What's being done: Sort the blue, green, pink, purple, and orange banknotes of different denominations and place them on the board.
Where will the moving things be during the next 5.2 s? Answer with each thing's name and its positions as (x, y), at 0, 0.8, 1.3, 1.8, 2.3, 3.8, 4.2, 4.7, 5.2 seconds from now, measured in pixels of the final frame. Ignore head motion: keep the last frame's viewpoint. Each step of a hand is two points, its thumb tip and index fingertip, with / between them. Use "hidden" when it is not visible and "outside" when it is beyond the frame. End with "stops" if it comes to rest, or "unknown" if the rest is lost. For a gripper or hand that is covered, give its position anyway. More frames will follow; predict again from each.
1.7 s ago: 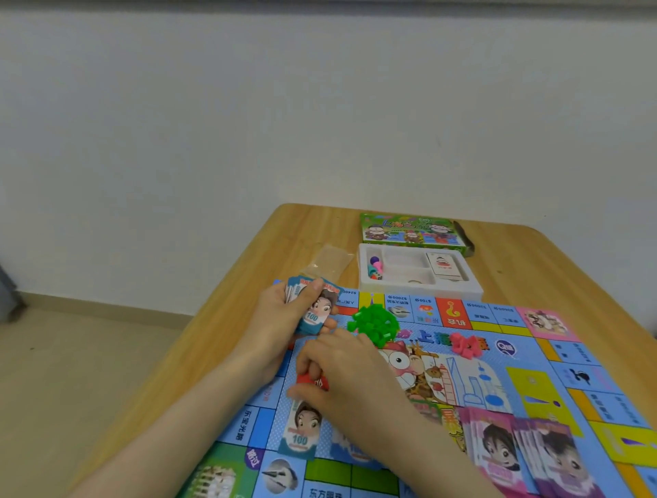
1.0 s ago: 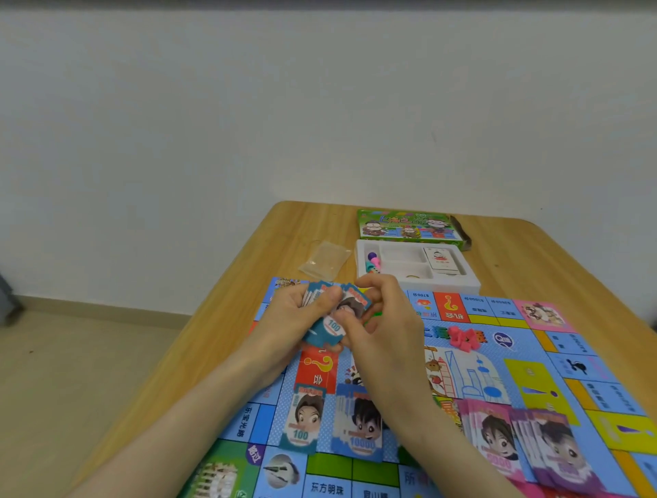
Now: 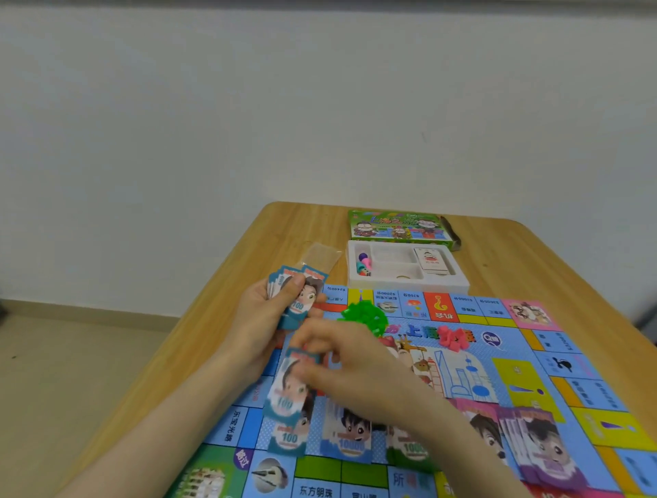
stack of teal 100 banknotes: (295, 296) (301, 301) (309, 308) (299, 294) (305, 299) (310, 311) (307, 308) (299, 295) (304, 300)
teal 100 banknote: (292, 386) (294, 421) (294, 421) (294, 421) hidden hidden hidden hidden hidden
teal 100 banknote: hidden (320, 300) (332, 314) (333, 328) (297, 411) (294, 421) (294, 421) (294, 421) hidden
teal 100 banknote: hidden hidden hidden hidden hidden (330, 318) (343, 306) (298, 376) (295, 412)
left hand: (306, 275)/(316, 284) (321, 286)/(324, 293) (328, 287)/(333, 305) (304, 289)/(327, 280) (307, 288)/(330, 286) (333, 314)/(339, 299) (329, 306)/(334, 297) (313, 292)/(320, 291) (316, 294)/(323, 290)
right hand: (292, 361)/(286, 357) (318, 299)/(335, 299) (335, 298)/(337, 288) (335, 296)/(329, 308) (284, 376)/(285, 372) (340, 296)/(346, 296) (359, 285)/(358, 292) (295, 339)/(293, 337) (291, 385)/(290, 374)

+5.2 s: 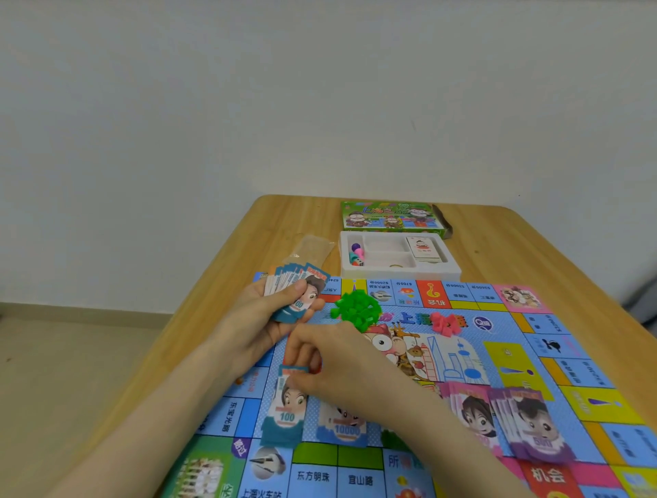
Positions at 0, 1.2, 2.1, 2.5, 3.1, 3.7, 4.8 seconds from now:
teal 100 banknote: hidden (320, 303) (332, 292) (282, 414) (289, 413) (289, 421) (289, 421)
teal 100 banknote: hidden hidden hidden hidden hidden (312, 290) (288, 374)
left hand: (308, 284)/(316, 280) (320, 296)/(327, 291) (309, 285)/(322, 277) (301, 276)/(314, 273) (301, 275)/(314, 270) (310, 286)/(318, 281) (295, 268)/(308, 271)
right hand: (286, 375)/(285, 364) (313, 289)/(338, 280) (350, 267)/(337, 273) (276, 379)/(276, 380) (266, 453)/(264, 369) (315, 289)/(333, 301) (284, 347)/(287, 349)

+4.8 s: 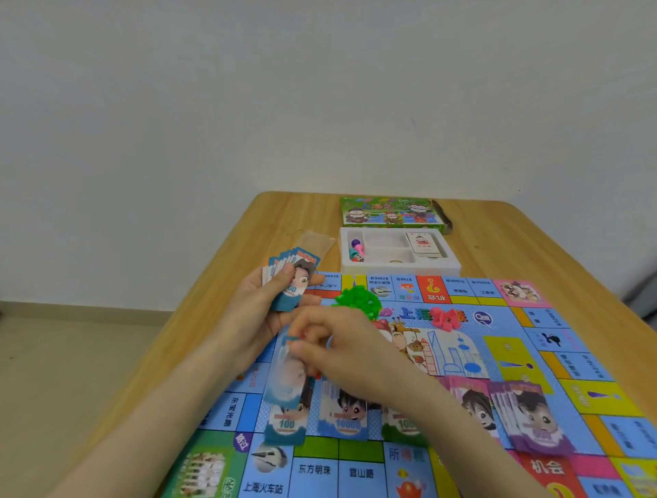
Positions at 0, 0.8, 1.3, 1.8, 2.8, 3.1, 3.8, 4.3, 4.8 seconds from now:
stack of teal 100 banknotes: (292, 278) (284, 277) (292, 280) (311, 298) (298, 287) (299, 287) (299, 289) (306, 297) (307, 291)
teal 100 banknote: (288, 369) (291, 405) (291, 408) (291, 408) hidden hidden hidden hidden hidden
teal 100 banknote: hidden hidden hidden (337, 306) (292, 413) (293, 411) stops
teal 100 banknote: hidden hidden hidden hidden hidden hidden hidden (331, 304) (347, 294)
left hand: (295, 264)/(308, 267) (285, 259)/(299, 272) (295, 273)/(314, 270) (331, 306)/(335, 292) (312, 285)/(315, 281) (311, 285)/(314, 282) (312, 286)/(313, 283) (331, 307)/(328, 290) (322, 291)/(323, 289)
right hand: (284, 342)/(288, 345) (262, 445)/(266, 363) (271, 331)/(299, 335) (336, 283)/(344, 274) (275, 376)/(271, 374) (268, 374)/(270, 368) (255, 434)/(260, 365) (332, 286)/(344, 268) (350, 271)/(347, 267)

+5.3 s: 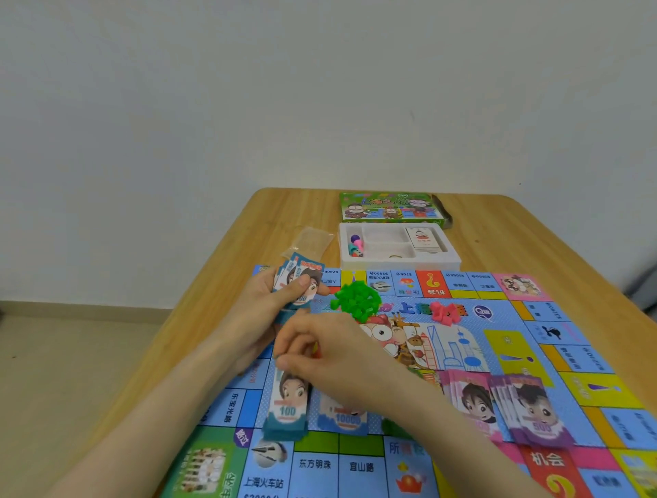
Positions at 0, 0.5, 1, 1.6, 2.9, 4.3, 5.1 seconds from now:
stack of teal 100 banknotes: (298, 281) (294, 279) (283, 281) (299, 291) (280, 290) (301, 297) (294, 288)
teal 100 banknote: hidden hidden hidden (319, 296) (291, 399) stops
left hand: (313, 275)/(318, 277) (307, 271)/(317, 272) (298, 264)/(309, 264) (324, 295)/(327, 287) (294, 268)/(301, 264) (324, 297)/(331, 281) (299, 270)/(320, 275)
right hand: (273, 356)/(271, 360) (260, 375)/(267, 359) (252, 441)/(256, 364) (323, 275)/(335, 272) (282, 375)/(277, 361) (328, 279)/(337, 264) (328, 273)/(323, 276)

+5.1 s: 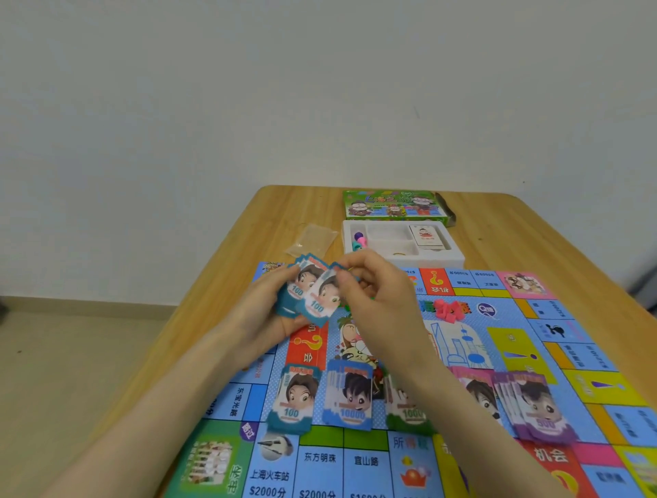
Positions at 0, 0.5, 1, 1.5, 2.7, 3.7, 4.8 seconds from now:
teal 100 banknote: (324, 295) (291, 380) (295, 399) (294, 397) (295, 397) hidden hidden
teal 100 banknote: hidden hidden hidden hidden (344, 276) (297, 392) (295, 393)
left hand: (304, 267)/(325, 272) (304, 276)/(320, 265) (308, 278)/(326, 266) (309, 275)/(324, 266) (308, 274)/(309, 274) (316, 284)/(323, 271) (324, 292)/(328, 276)
right hand: (333, 269)/(329, 272) (280, 349)/(279, 343) (282, 370)/(288, 352) (259, 426)/(266, 357) (353, 258)/(355, 249) (285, 365)/(282, 349) (325, 284)/(330, 277)

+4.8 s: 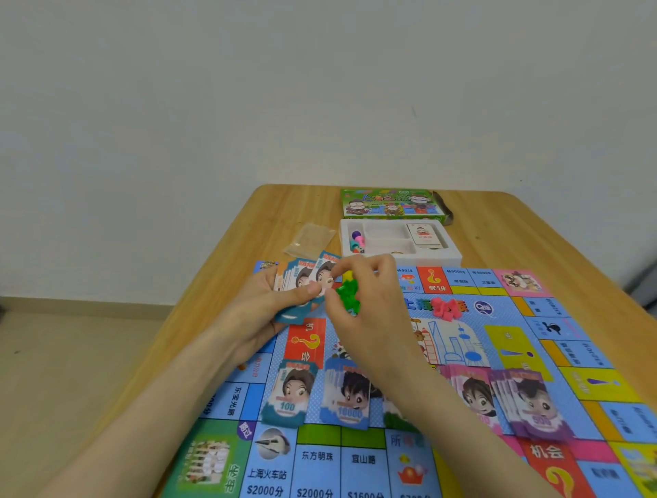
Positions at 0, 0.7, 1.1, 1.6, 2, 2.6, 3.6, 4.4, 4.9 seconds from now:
stack of teal 100 banknotes: (298, 287) (296, 286) (291, 275) (295, 277) (294, 276) (295, 286) (296, 279) (295, 284) (298, 276)
teal 100 banknote: (323, 277) (338, 285) (292, 371) (290, 391) (293, 389) (293, 390) hidden hidden hidden
teal 100 banknote: hidden hidden hidden hidden hidden (319, 276) (290, 373) (290, 391) (290, 394)
left hand: (322, 291)/(325, 275) (305, 277)/(316, 278) (300, 269)/(317, 257) (304, 270)/(322, 260) (305, 270)/(320, 260) (319, 288)/(324, 275) (312, 277)/(322, 276) (313, 278)/(321, 273) (318, 279)/(324, 277)
right hand: (323, 283)/(327, 276) (348, 270)/(345, 269) (289, 337)/(291, 333) (278, 367)/(288, 342) (265, 419)/(271, 345) (323, 288)/(322, 272) (283, 350)/(274, 329) (257, 435)/(268, 347) (267, 337)/(280, 330)

